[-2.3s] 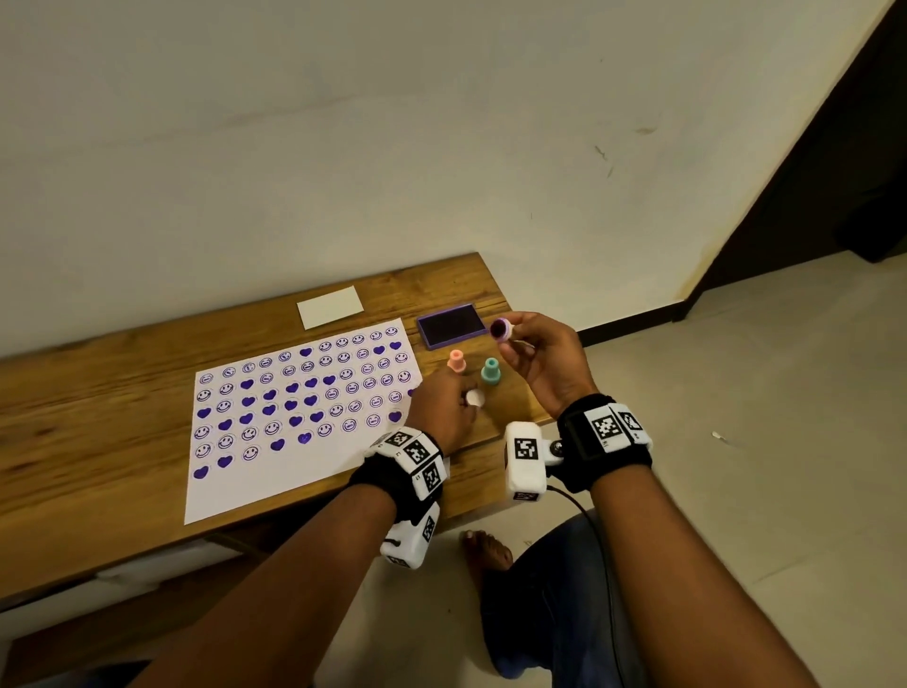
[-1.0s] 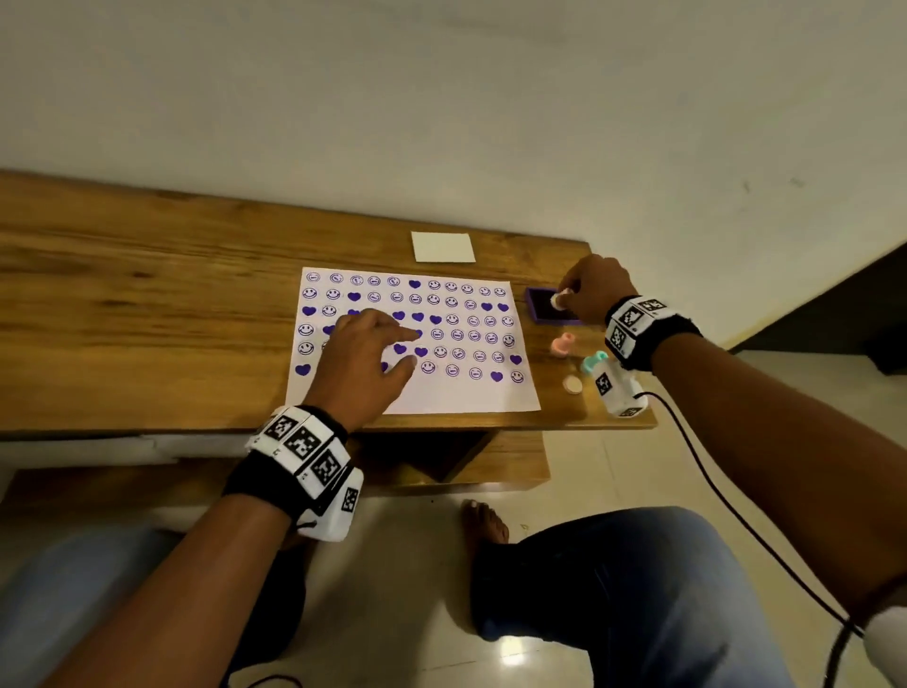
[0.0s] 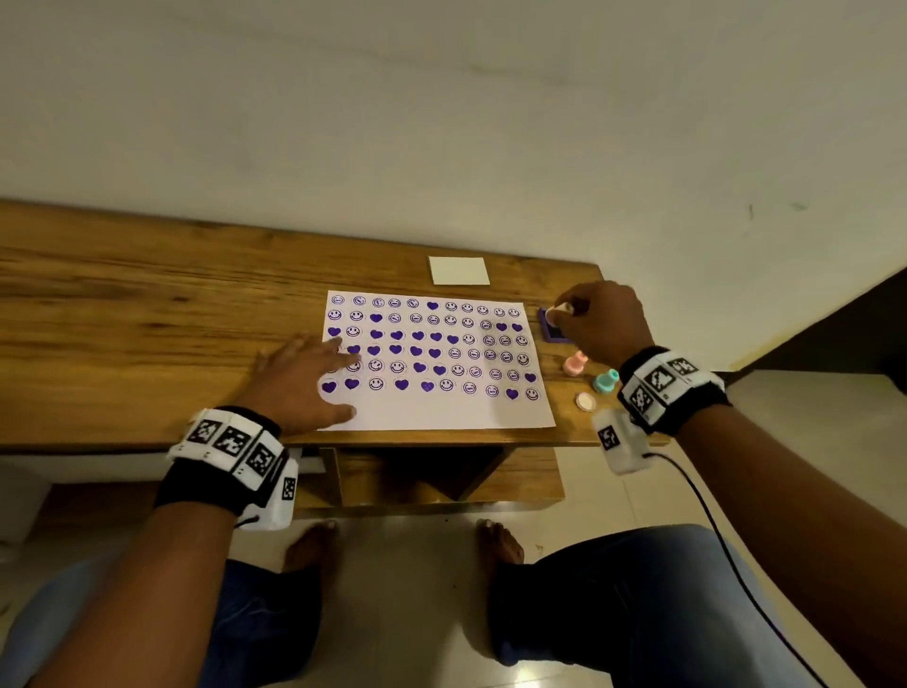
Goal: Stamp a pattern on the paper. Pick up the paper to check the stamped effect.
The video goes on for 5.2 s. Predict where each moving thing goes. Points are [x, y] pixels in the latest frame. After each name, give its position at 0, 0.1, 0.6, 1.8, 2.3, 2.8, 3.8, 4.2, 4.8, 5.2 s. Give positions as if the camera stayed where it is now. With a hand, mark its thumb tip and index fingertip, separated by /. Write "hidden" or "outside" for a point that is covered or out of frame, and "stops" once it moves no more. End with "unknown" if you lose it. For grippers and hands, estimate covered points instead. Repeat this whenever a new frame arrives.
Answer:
beige stamp: [558, 312] [548, 330] [539, 378] [531, 392] [539, 379] [585, 367] [650, 382] [658, 379] [648, 380] [638, 379]
beige stamp cap: [585, 401] [585, 401] [585, 401] [585, 401] [585, 401] [585, 401] [585, 401] [585, 401] [589, 385] [594, 380]
left hand: [356, 410]/[359, 350] [362, 416]/[360, 356] [414, 394]/[415, 352] [502, 457]/[508, 420] [499, 458]/[511, 418] [500, 451]/[510, 414] [596, 417]/[605, 395] [615, 423]/[603, 406] [615, 400]/[612, 377] [621, 391]/[616, 367]
right hand: [554, 312]/[557, 312] [542, 330]/[547, 329] [529, 377]/[536, 372] [517, 390]/[524, 385] [530, 377]/[534, 375] [577, 359]/[581, 361] [630, 375]/[635, 376] [636, 372]/[647, 377] [630, 375]/[635, 375] [628, 371]/[628, 374]

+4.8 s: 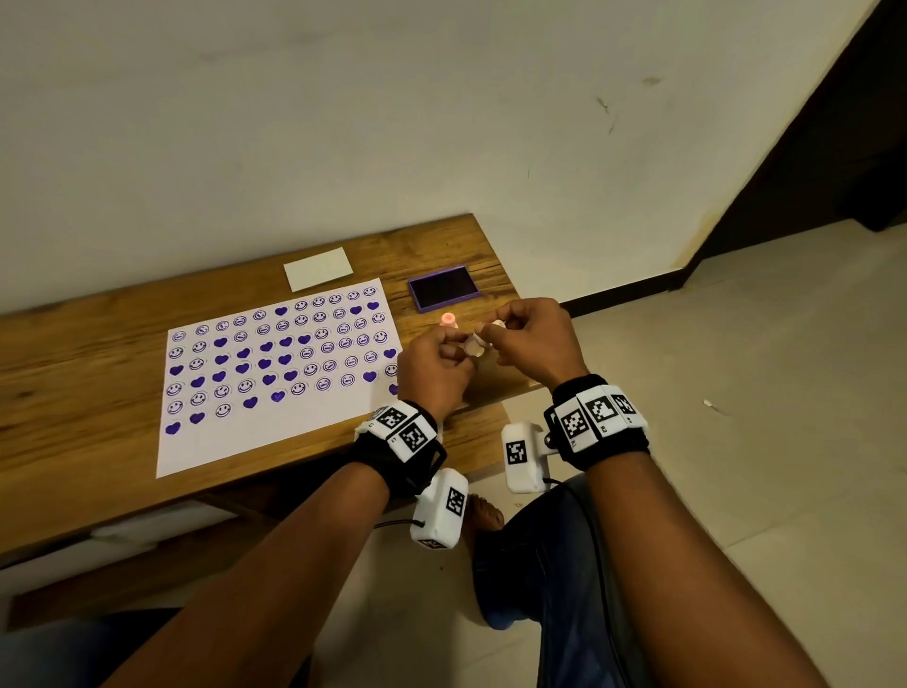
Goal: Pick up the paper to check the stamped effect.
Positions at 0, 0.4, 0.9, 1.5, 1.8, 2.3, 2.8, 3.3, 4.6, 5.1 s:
beige stamp: [495, 328] [483, 330] [474, 325] [465, 350] stops
beige stamp cap: [473, 345] [470, 339] [462, 333] [463, 347] [463, 355] [464, 366] [464, 366] hidden hidden hidden
paper with purple hearts and smileys: [281, 369] [281, 369] [281, 369] [281, 369] [281, 369] [281, 369] [281, 369] [291, 366] [192, 236] [198, 241]
left hand: [477, 357]/[470, 334] [473, 347]/[465, 324] [464, 338]/[457, 315] [319, 403]/[300, 360] [301, 419]/[272, 381] [303, 420]/[274, 379] [305, 421]/[277, 379] [305, 427]/[279, 383] [282, 421]/[268, 389] [281, 417]/[267, 386]
right hand: [480, 327]/[485, 326] [475, 325]/[477, 328] [468, 318]/[465, 325] [446, 353]/[463, 341] [389, 362]/[409, 352] [360, 363]/[392, 364] [344, 368]/[390, 356] [368, 320]/[388, 304] [349, 239]/[347, 236] [353, 248]/[351, 242]

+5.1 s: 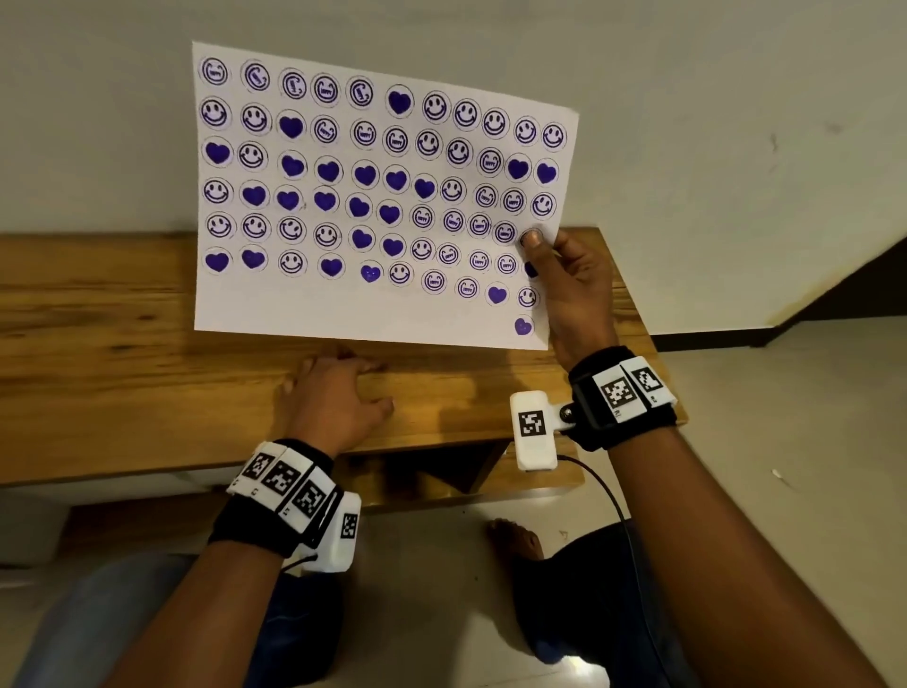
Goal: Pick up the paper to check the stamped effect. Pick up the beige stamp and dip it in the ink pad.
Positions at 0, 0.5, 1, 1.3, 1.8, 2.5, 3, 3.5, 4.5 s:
beige stamp: [592, 378] [592, 378] [592, 378] [592, 378] [565, 378] [524, 378] [484, 380] [567, 296] [557, 292]
beige stamp cap: hidden hidden hidden hidden hidden hidden [478, 376] [425, 338] [439, 373]
paper with purple hearts and smileys: [381, 203] [389, 202] [403, 348] [399, 348] stops
left hand: [395, 397]/[382, 361] [396, 399]/[386, 364] [394, 381]/[391, 366] [397, 397]/[394, 364] [401, 403]/[394, 364] [463, 400]/[459, 360] [481, 394]/[475, 362] [429, 352]/[420, 331] [444, 385]/[437, 356]
right hand: [527, 242]/[518, 234] [531, 241]/[522, 231] [498, 328]/[498, 324] [493, 329]/[498, 321] [532, 308]/[541, 309] [524, 370]/[522, 367] [493, 377]/[485, 372] [571, 298]/[571, 292] [549, 301]/[557, 292]

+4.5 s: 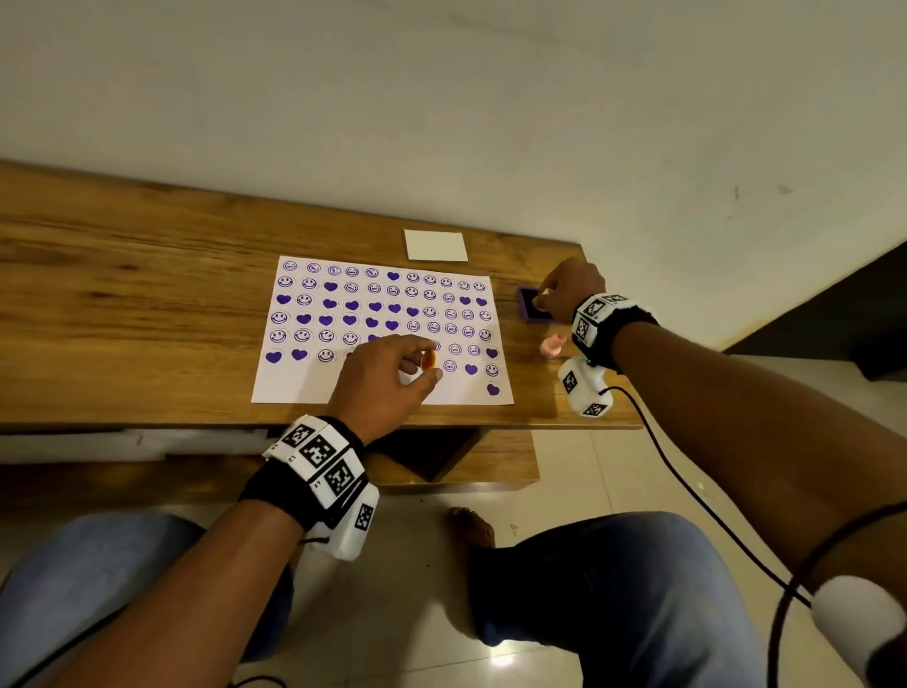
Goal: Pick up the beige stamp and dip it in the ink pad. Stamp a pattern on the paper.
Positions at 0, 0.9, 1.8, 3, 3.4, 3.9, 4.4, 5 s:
beige stamp: [543, 296] [500, 361] [485, 370] hidden hidden [527, 347] [478, 354] [474, 363]
beige stamp cap: [428, 359] [421, 354] [418, 353] [420, 370] [417, 372] [436, 355] [466, 354] [464, 362]
left hand: [441, 368]/[436, 340] [433, 363]/[424, 337] [431, 363]/[425, 338] [430, 379]/[423, 353] [429, 381]/[424, 354] [446, 365]/[441, 339] [470, 369]/[465, 336] [470, 382]/[465, 346]
right hand: [535, 304]/[543, 297] [511, 375]/[497, 348] [476, 368]/[479, 357] [461, 370]/[472, 358] [464, 374]/[473, 361] [527, 343]/[530, 340] [486, 350]/[484, 339] [474, 363]/[470, 351]

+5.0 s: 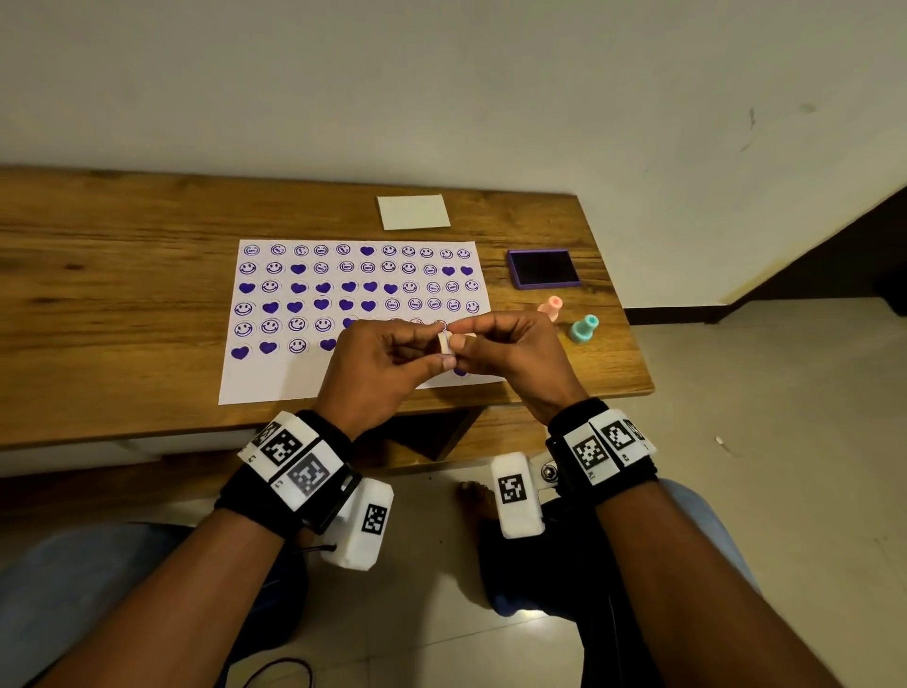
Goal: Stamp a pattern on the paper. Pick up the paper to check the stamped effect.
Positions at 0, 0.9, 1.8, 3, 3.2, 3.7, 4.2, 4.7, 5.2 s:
beige stamp: [455, 342] hidden hidden hidden hidden hidden hidden hidden [533, 347]
paper with purple hearts and smileys: [360, 315] [360, 315] [363, 307] [290, 133] [276, 152] [289, 150] [291, 152] [332, 193] [340, 313]
left hand: [451, 363]/[444, 324] [386, 352]/[373, 315] [383, 362]/[366, 317] [373, 364]/[363, 328] [371, 366]/[360, 330] [373, 364]/[362, 329] [373, 366]/[362, 328] [394, 347]/[390, 350] [362, 308]/[359, 301]
right hand: [455, 342]/[451, 329] [510, 313]/[523, 305] [463, 273]/[475, 269] [463, 218]/[457, 203] [461, 217]/[457, 204] [467, 221]/[464, 207] [468, 223]/[465, 208] [471, 238]/[470, 232] [456, 318]/[453, 314]

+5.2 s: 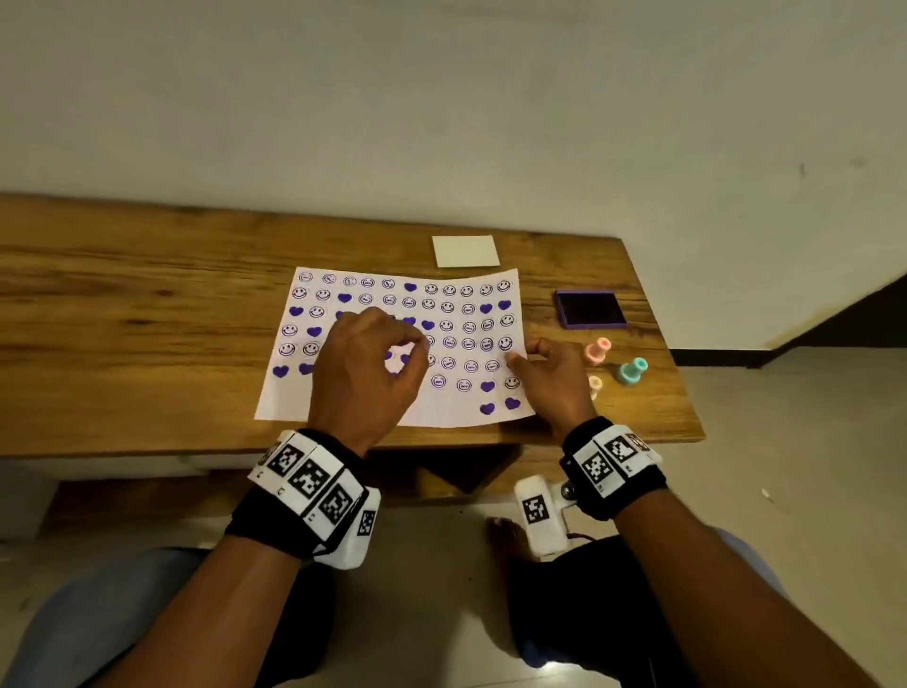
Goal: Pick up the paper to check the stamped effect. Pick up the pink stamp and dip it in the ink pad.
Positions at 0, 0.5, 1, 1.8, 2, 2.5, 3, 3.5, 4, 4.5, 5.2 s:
pink stamp: [597, 350] [597, 350] [597, 350] [597, 358] [595, 356] [549, 346] [517, 356] [557, 314] [604, 306] [587, 296] [588, 300]
pink stamp cap: [594, 356] [594, 356] [594, 356] [594, 356] [588, 361] [535, 350] [507, 357] [484, 342] [456, 335] [455, 348] [452, 344]
left hand: [426, 342]/[422, 335] [428, 390]/[425, 349] [433, 380]/[427, 344] [461, 372]/[466, 369] [463, 373]/[467, 369] [513, 376]/[501, 326] [503, 364]/[498, 333] [486, 347]/[478, 325] [464, 339]/[448, 315] [475, 353]/[465, 322] [458, 356]/[449, 324]
right hand: [506, 354]/[504, 350] [506, 350]/[509, 343] [598, 314]/[598, 318] [583, 347]/[597, 329] [580, 347]/[590, 331] [554, 334]/[546, 321] [511, 352]/[505, 340] [559, 318]/[552, 308] [600, 308]/[603, 297] [586, 295]/[593, 288] [577, 305]/[593, 299]

